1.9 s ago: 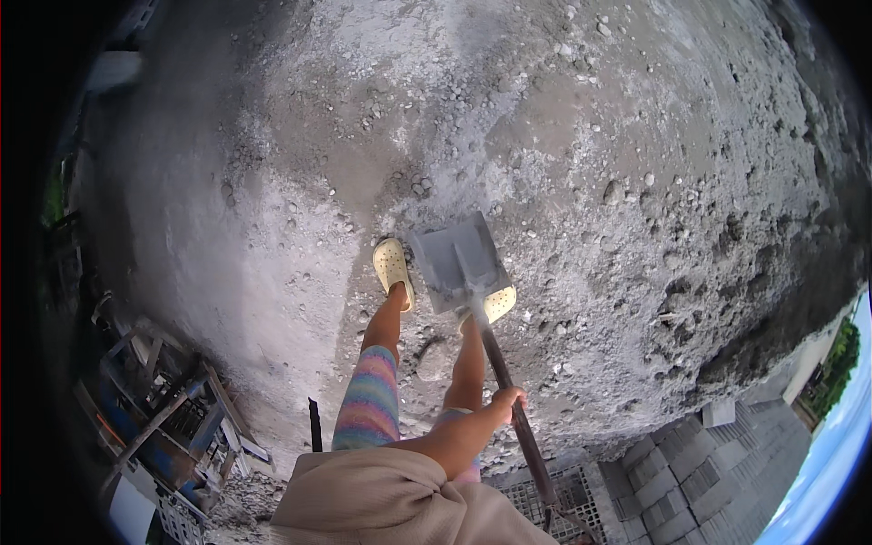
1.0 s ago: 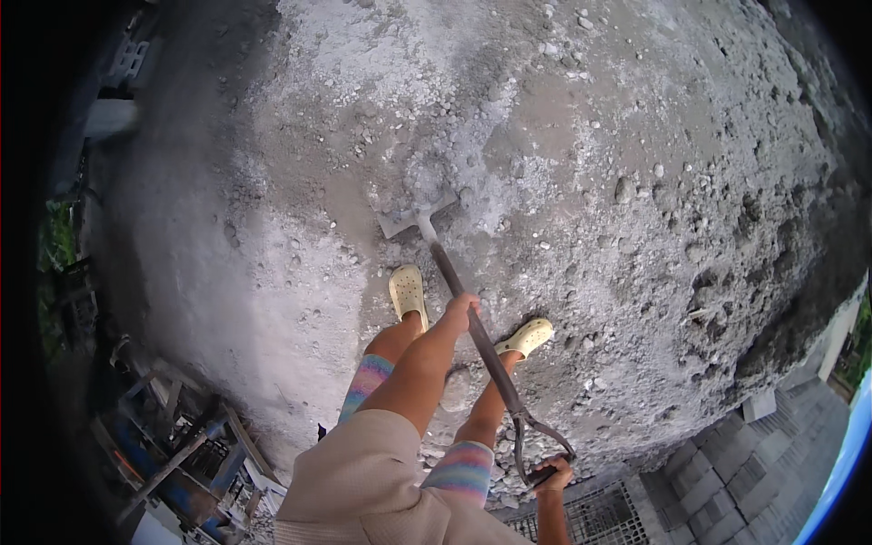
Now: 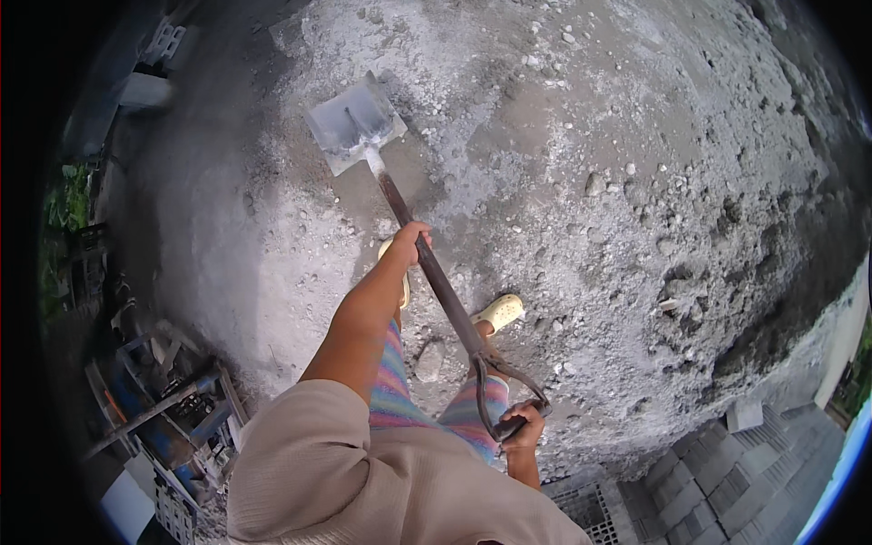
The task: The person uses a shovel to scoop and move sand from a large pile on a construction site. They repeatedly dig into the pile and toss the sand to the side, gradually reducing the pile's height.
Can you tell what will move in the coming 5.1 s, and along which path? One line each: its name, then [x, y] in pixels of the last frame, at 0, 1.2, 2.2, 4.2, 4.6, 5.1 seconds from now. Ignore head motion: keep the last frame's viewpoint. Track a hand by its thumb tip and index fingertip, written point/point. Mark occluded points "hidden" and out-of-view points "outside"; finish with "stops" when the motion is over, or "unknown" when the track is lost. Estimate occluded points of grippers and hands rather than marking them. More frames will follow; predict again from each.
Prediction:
metal shovel with D-handle: [410, 229] [452, 217] [514, 317] [550, 164] [648, 236] [575, 163]
left hand: [431, 229]/[428, 231] [472, 239]/[469, 242] [528, 338]/[522, 339] [555, 174]/[550, 177] [660, 253]/[657, 255] [588, 178]/[584, 181]
right hand: [524, 412]/[526, 411] [526, 401]/[526, 401] [584, 488]/[581, 493] [690, 328]/[691, 330] [767, 351]/[768, 354] [692, 293]/[694, 296]

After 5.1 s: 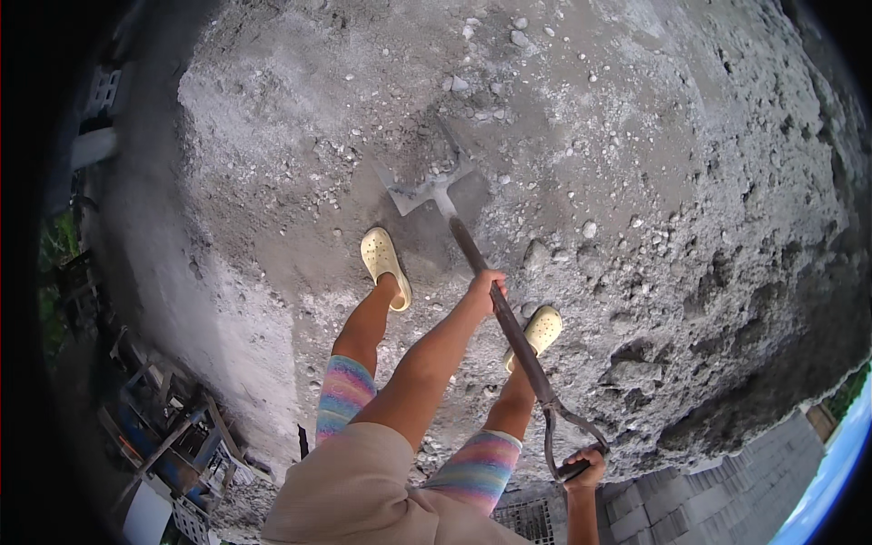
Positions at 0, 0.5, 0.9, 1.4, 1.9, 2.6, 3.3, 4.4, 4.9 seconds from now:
metal shovel with D-handle: [480, 268] [411, 250] [211, 108] [418, 156] [638, 160] [600, 157] [450, 25] [594, 98] [545, 77]
left hand: [503, 277]/[498, 281] [443, 258]/[438, 259] [245, 81]/[241, 86] [456, 163]/[449, 170] [649, 178]/[645, 186] [630, 165]/[625, 170] [460, 44]/[454, 50] [612, 113]/[608, 118] [563, 86]/[557, 91]
right hand: [588, 455]/[590, 456] [550, 452]/[552, 452] [475, 357]/[477, 358] [710, 380]/[708, 373] [822, 316]/[820, 320] [791, 273]/[792, 276] [698, 212]/[697, 214] [771, 220]/[774, 224] [744, 229]/[744, 233]

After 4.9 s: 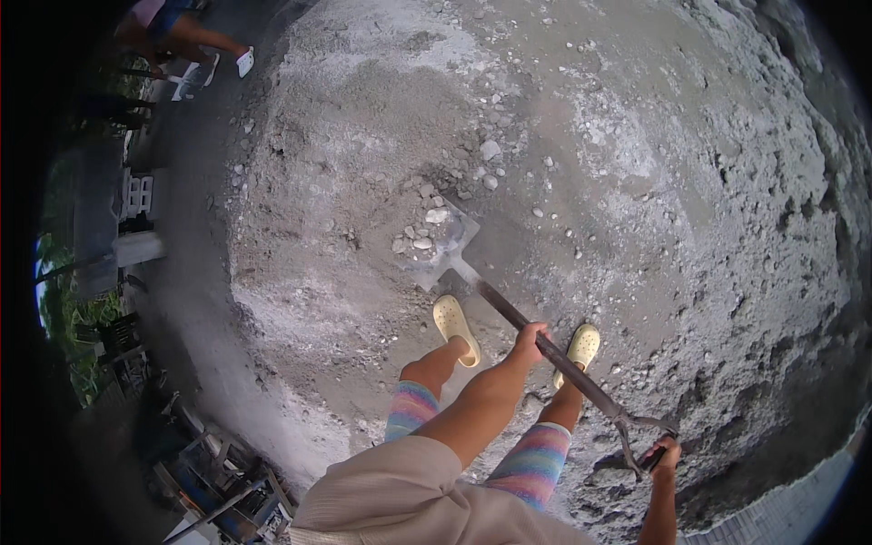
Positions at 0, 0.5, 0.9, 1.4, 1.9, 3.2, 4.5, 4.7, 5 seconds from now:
metal shovel with D-handle: [522, 324] [315, 302] [583, 388] [546, 326] [501, 357] [452, 340] [492, 433] [501, 417] [576, 416]
left hand: [539, 322]/[535, 324] [323, 255]/[318, 260] [613, 384]/[607, 390] [557, 317]/[554, 323] [520, 346]/[518, 348] [465, 330]/[462, 335] [512, 424]/[512, 431] [524, 409]/[521, 417] [597, 421]/[592, 427]
right hand: [660, 438]/[659, 440] [552, 428]/[553, 428] [708, 512]/[707, 513] [699, 404]/[701, 407] [659, 433]/[660, 432] [605, 426]/[607, 428] [654, 540]/[656, 536] [671, 542]/[671, 539] outside

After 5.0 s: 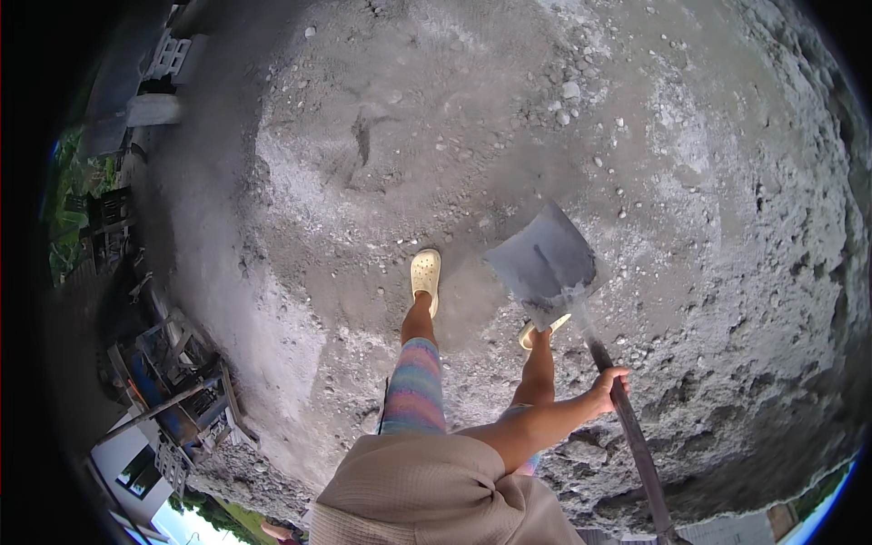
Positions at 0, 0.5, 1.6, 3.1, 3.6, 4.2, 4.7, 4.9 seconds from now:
metal shovel with D-handle: [602, 360] [452, 256] [513, 348] [396, 296] [529, 360] [410, 263] [327, 244] [281, 179]
left hand: [625, 368]/[618, 374] [462, 245]/[459, 248] [531, 348]/[526, 352] [406, 274]/[402, 278] [551, 369]/[546, 373] [415, 252]/[414, 255] [355, 245]/[352, 246] [310, 161]/[308, 163]
right hand: [685, 533]/[682, 535] [564, 425]/[565, 428] [606, 541]/[602, 542] [542, 486]/[542, 487] outside [507, 468]/[506, 466] [436, 445]/[436, 445] [402, 419]/[403, 420]

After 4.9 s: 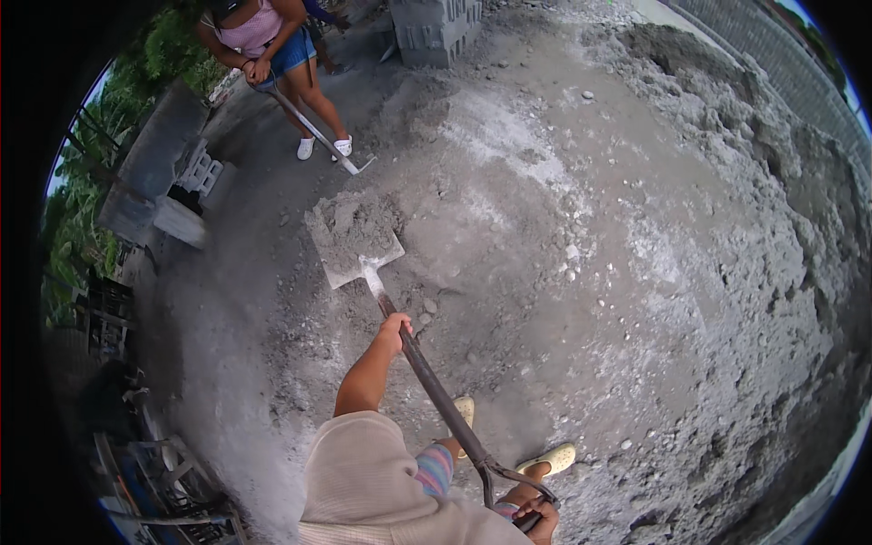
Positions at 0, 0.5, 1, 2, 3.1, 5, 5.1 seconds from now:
metal shovel with D-handle: [401, 330] [487, 421] [565, 472] [433, 446] [555, 494] [548, 495] [517, 471]
left hand: [405, 319]/[402, 321] [496, 407]/[492, 410] [586, 470]/[583, 475] [446, 441]/[443, 444] [572, 493]/[569, 496] [556, 495]/[554, 498] [523, 465]/[521, 468]
right hand: [538, 502]/[537, 504] [654, 537]/[645, 544] outside outside outside outside [651, 527]/[640, 540]

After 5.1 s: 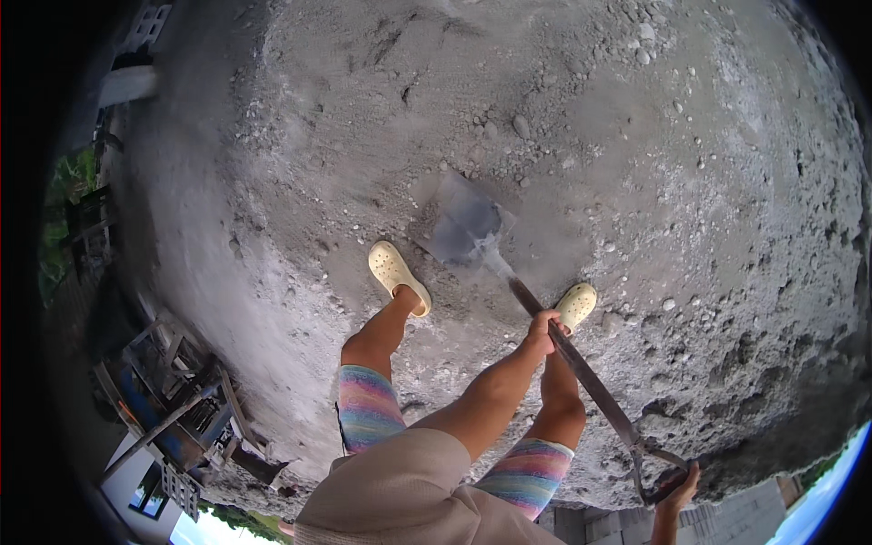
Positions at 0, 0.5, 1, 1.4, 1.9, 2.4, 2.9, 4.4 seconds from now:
metal shovel with D-handle: [544, 319] [486, 287] [432, 292] [237, 192] [492, 331] [482, 255] [383, 291] [535, 365]
left hand: [551, 308]/[547, 313] [494, 276]/[491, 278] [441, 271]/[438, 273] [233, 110]/[227, 121] [499, 304]/[493, 311] [502, 252]/[496, 264] [402, 274]/[399, 279] [557, 354]/[551, 362]
right hand: [696, 459]/[678, 474] [644, 426]/[631, 436] [604, 448]/[590, 458] [542, 450]/[507, 459] [682, 484]/[657, 497] [692, 420]/[674, 429] [565, 467]/[553, 470] [692, 500]/[681, 508]

